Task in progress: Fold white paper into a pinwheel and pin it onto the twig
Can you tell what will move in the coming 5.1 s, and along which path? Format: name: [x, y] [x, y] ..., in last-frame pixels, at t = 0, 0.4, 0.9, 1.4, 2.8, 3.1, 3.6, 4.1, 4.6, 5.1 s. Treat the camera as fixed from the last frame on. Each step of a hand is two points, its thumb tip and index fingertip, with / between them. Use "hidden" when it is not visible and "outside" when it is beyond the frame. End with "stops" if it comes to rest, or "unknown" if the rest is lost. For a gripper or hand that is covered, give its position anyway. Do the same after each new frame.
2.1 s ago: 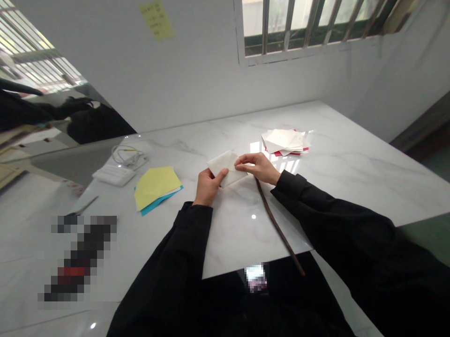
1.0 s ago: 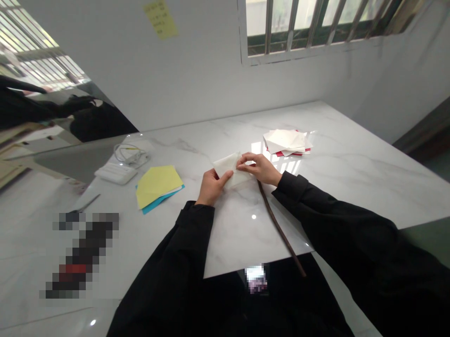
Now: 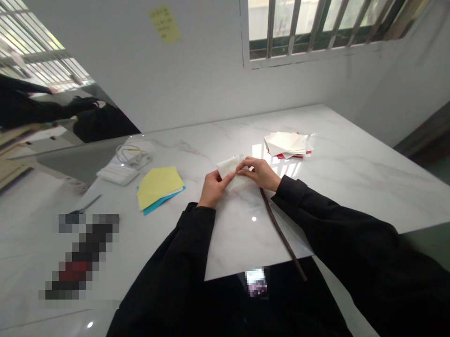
white paper sheet: [233, 171] [233, 172] [233, 172] [234, 172] [235, 170] [235, 171] [235, 170] [243, 165] [264, 151] [264, 155]
brown twig: [279, 232] [279, 232] [279, 232] [279, 232] [279, 232] [279, 232] [279, 232] [279, 232] [275, 227] [235, 218]
small metal pin: hidden [236, 172] [236, 172] [236, 172] hidden hidden [235, 171] [243, 165] [265, 151] hidden
left hand: [237, 173]/[235, 171] [236, 171]/[235, 172] [235, 172]/[235, 171] [236, 171]/[235, 171] [237, 170]/[233, 167] [236, 170]/[233, 168] [233, 169]/[233, 165] [229, 167]/[229, 166] [258, 175]/[256, 174] [250, 170]/[248, 167]
right hand: [238, 172]/[237, 173] [237, 171]/[238, 172] [238, 172]/[238, 173] [237, 171]/[238, 172] [236, 170]/[238, 166] [234, 171]/[235, 165] [236, 168]/[235, 165] [243, 167]/[241, 162] [266, 151]/[263, 151] [264, 155]/[260, 156]

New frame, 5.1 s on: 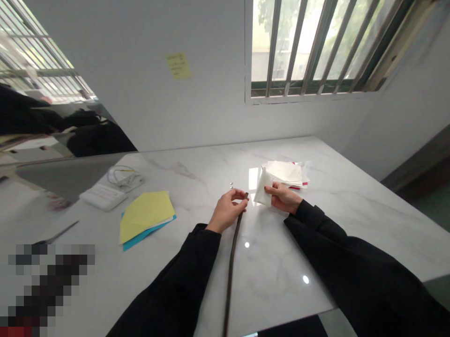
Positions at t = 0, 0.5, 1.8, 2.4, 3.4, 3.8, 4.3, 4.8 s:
white paper sheet: [264, 187] [259, 206] [257, 207] [255, 208] [226, 184] [234, 176] [234, 182] [234, 183]
brown twig: [231, 262] [243, 249] [238, 252] [239, 255] [248, 250] [251, 239] [251, 249] [249, 248]
small metal pin: hidden hidden hidden hidden [227, 183] [234, 176] [235, 181] [235, 182]
left hand: [249, 201]/[247, 198] [250, 200]/[254, 191] [252, 206]/[255, 199] [253, 205]/[255, 199] [226, 184]/[225, 182] [236, 200]/[236, 193] [244, 206]/[240, 196] [244, 208]/[241, 198]
right hand: [265, 188]/[260, 187] [261, 204]/[259, 201] [256, 206]/[257, 202] [255, 206]/[254, 201] [236, 227]/[234, 237] [236, 212]/[237, 222] unknown

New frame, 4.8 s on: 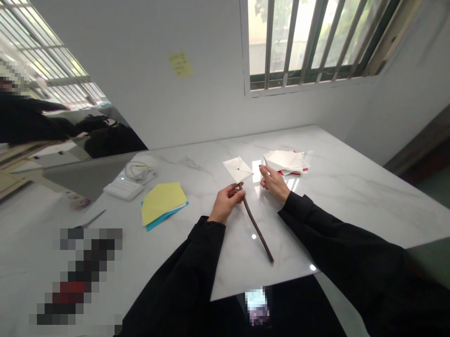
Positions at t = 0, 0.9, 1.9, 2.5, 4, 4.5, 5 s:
white paper sheet: [238, 169] [248, 172] stops
brown twig: [253, 222] [250, 235] [248, 233] stops
small metal pin: [238, 168] [250, 172] stops
left hand: [247, 191]/[244, 184] [252, 198]/[252, 190] stops
right hand: [260, 166]/[256, 172] [268, 161]/[262, 165] [266, 164]/[265, 178] [261, 167]/[259, 185] [263, 166]/[262, 168] [266, 166]/[267, 182] [265, 164]/[264, 178]

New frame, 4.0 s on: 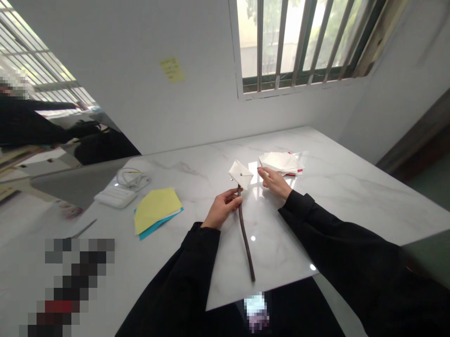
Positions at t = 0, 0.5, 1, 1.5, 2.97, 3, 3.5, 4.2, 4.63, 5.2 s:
white paper sheet: [240, 174] [243, 177] [241, 175] [244, 178] [217, 168] [218, 167] [217, 180] [234, 188] [235, 189] [238, 185]
brown twig: [245, 235] [244, 238] [243, 236] [240, 239] [251, 211] [252, 211] [256, 222] [263, 248] [268, 247] [263, 249]
small metal pin: [241, 173] [243, 176] [243, 175] [246, 177] [217, 168] [218, 167] [217, 180] [233, 188] [234, 189] [240, 185]
left hand: [245, 199]/[245, 191] [246, 200]/[245, 192] [245, 200]/[245, 191] [246, 202]/[247, 193] [231, 188]/[227, 183] [229, 187]/[226, 182] [219, 183]/[216, 175] [232, 188]/[233, 181] [235, 191]/[235, 185] [232, 188]/[232, 187]
right hand: [258, 169]/[257, 171] [260, 169]/[263, 185] [260, 167]/[260, 181] [261, 167]/[266, 187] [243, 209]/[244, 212] [244, 209]/[245, 212] [249, 219]/[247, 221] [243, 189]/[241, 190] stops

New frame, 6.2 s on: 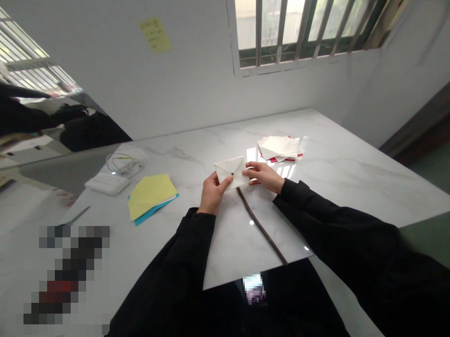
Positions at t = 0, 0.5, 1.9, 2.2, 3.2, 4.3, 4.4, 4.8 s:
white paper sheet: [231, 173] [234, 176] [238, 180] [238, 181] [235, 180] [227, 169] [227, 172] [230, 169]
small metal pin: [232, 173] [236, 176] [238, 179] [238, 180] [240, 176] hidden hidden hidden
left hand: [235, 176]/[231, 170] [239, 178]/[236, 173] [238, 177]/[238, 181] [238, 179]/[237, 182] [233, 177]/[232, 183] [233, 178]/[214, 159] [231, 176]/[212, 160] [233, 179]/[200, 157]
right hand: [242, 170]/[243, 169] [237, 176]/[237, 173] [238, 181]/[241, 182] [239, 180]/[240, 181] [241, 174]/[242, 177] [230, 176]/[230, 159] [231, 182]/[230, 157] [235, 169]/[232, 160]

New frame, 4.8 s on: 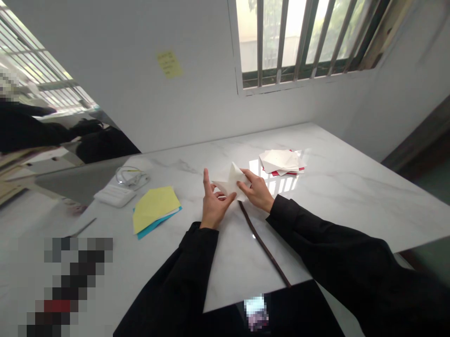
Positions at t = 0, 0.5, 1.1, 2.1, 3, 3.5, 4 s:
white paper sheet: [233, 183] [221, 180] [227, 186] [234, 182] [226, 189] [232, 189] [224, 189]
left hand: [236, 192]/[205, 171] [213, 185]/[201, 183] [217, 183]/[213, 181] [227, 191]/[222, 177] [222, 187]/[220, 179] [219, 184]/[224, 185] [208, 183]/[214, 182]
right hand: [238, 183]/[235, 174] [242, 180]/[242, 173] [244, 185]/[235, 177] [246, 174]/[240, 165] [242, 178]/[238, 171] [245, 170]/[243, 177] [239, 179]/[242, 185]

